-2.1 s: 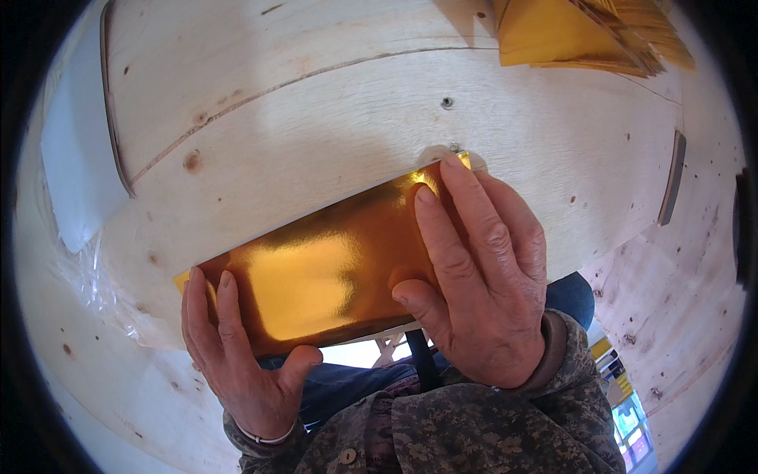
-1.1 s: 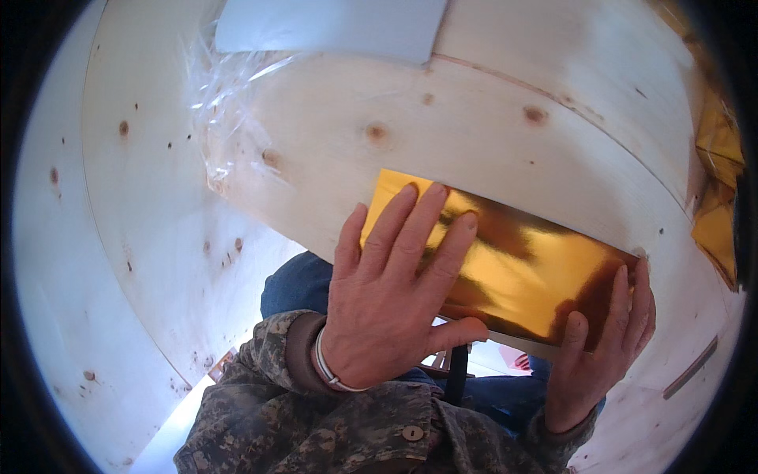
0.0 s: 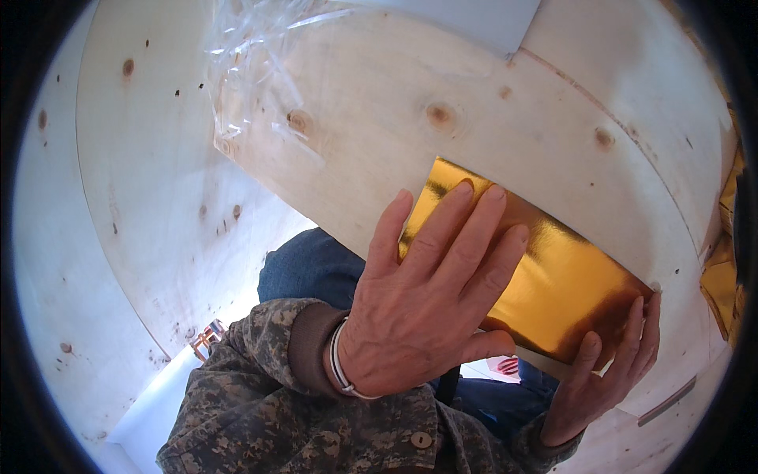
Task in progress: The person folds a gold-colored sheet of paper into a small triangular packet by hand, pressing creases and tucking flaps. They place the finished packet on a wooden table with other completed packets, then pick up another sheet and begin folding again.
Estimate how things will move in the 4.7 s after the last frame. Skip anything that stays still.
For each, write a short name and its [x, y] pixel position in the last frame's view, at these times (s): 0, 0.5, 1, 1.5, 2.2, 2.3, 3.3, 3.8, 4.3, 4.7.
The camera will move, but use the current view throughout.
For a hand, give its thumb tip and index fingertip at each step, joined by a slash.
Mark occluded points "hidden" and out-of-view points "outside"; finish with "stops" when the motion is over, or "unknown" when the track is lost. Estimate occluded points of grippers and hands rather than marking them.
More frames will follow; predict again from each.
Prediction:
gold foil paper sheet: [547, 270] [547, 270] [546, 272] [542, 269] [539, 281] [535, 280] [565, 288] [564, 290] [540, 286] [542, 280]

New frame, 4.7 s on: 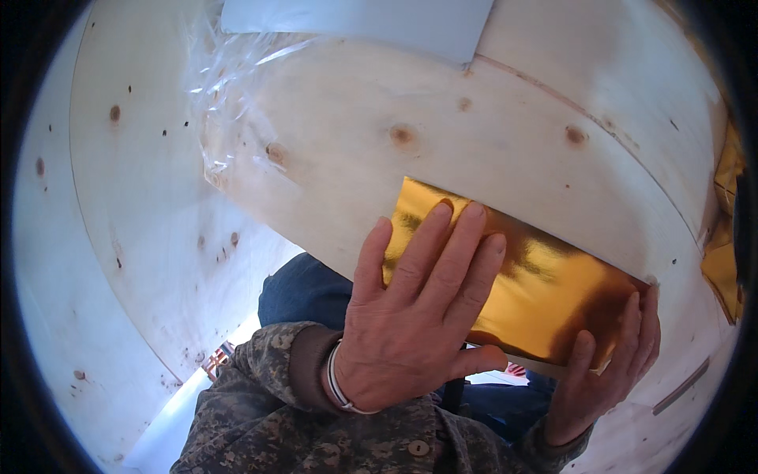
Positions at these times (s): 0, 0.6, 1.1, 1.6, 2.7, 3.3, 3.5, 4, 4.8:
gold foil paper sheet: [527, 284] [522, 285] [532, 292] [523, 277] [533, 223] [525, 244] [526, 240] [537, 257] [531, 235]
left hand: [519, 359]/[485, 242] [506, 359]/[478, 243] [491, 361]/[464, 236] [509, 353]/[495, 238] [550, 366]/[563, 308] [475, 312]/[457, 261] [485, 306]/[492, 247] [479, 288]/[492, 242] [419, 261]/[448, 253]
right hand: [589, 333]/[634, 294] [584, 331]/[631, 294] [581, 326]/[623, 289] [576, 311]/[627, 278] [596, 274]/[635, 252] [597, 270]/[635, 249] [607, 285]/[646, 259] [471, 309]/[526, 284] [575, 289]/[636, 270]

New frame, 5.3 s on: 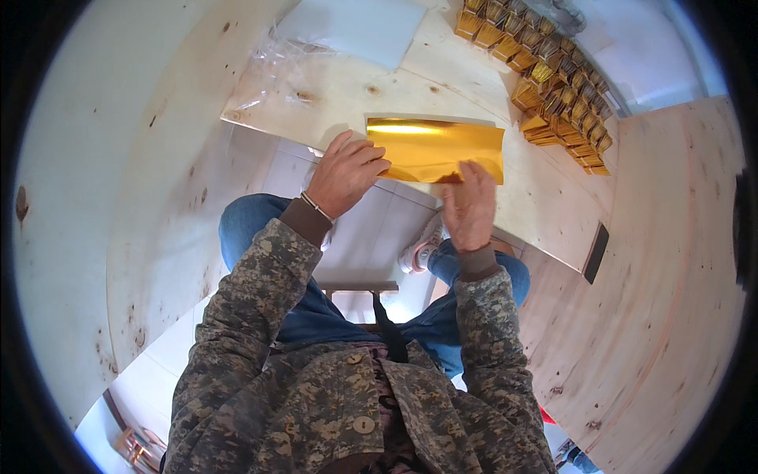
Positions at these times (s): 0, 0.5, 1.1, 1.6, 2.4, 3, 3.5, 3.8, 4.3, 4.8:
gold foil paper sheet: [434, 152] [440, 149] [436, 150] [433, 149] [433, 154] [418, 145] [418, 146] [418, 146] [418, 142] [426, 153]
left hand: [378, 173]/[385, 163] [396, 149]/[396, 129] [418, 201]/[408, 153] [425, 192]/[405, 158] [387, 148]/[358, 116] [377, 138]/[360, 107] [377, 132]/[362, 104] [376, 132]/[362, 104] [366, 116]/[361, 92] [345, 111]/[347, 92]
right hand: [446, 188]/[462, 165] [416, 175]/[420, 171] [430, 163]/[434, 158] [438, 166]/[434, 152] [440, 176]/[440, 166] [413, 207]/[413, 188] [416, 203]/[415, 188] [416, 204]/[415, 188] [456, 177]/[464, 156] [445, 184]/[473, 151]

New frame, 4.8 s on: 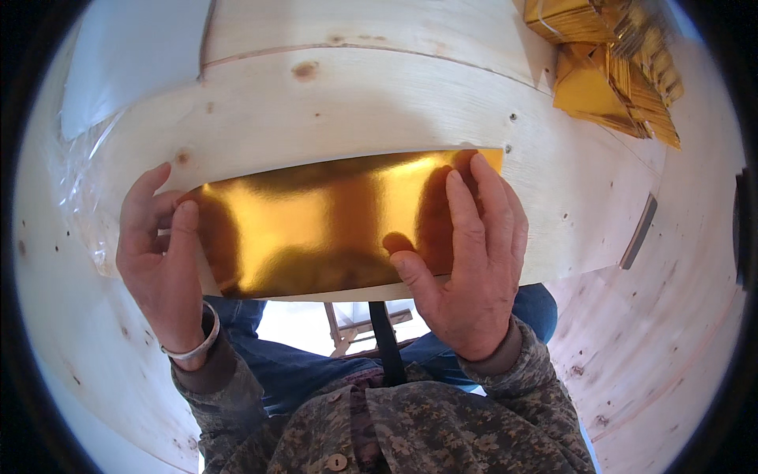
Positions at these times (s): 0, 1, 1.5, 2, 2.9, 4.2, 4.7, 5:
gold foil paper sheet: [343, 223] [327, 229] [346, 223] [346, 219] [330, 221] [314, 222] stops
left hand: [182, 204]/[167, 168] [196, 208]/[169, 166] [176, 209]/[153, 168] [170, 197]/[148, 159] [184, 197]/[157, 158] [193, 197]/[170, 157] [198, 197]/[158, 145] [197, 196]/[151, 142]
right hand: [402, 254]/[450, 177] [412, 251]/[461, 177] [398, 255]/[445, 178] [405, 254]/[443, 180] [418, 249]/[449, 181] stops

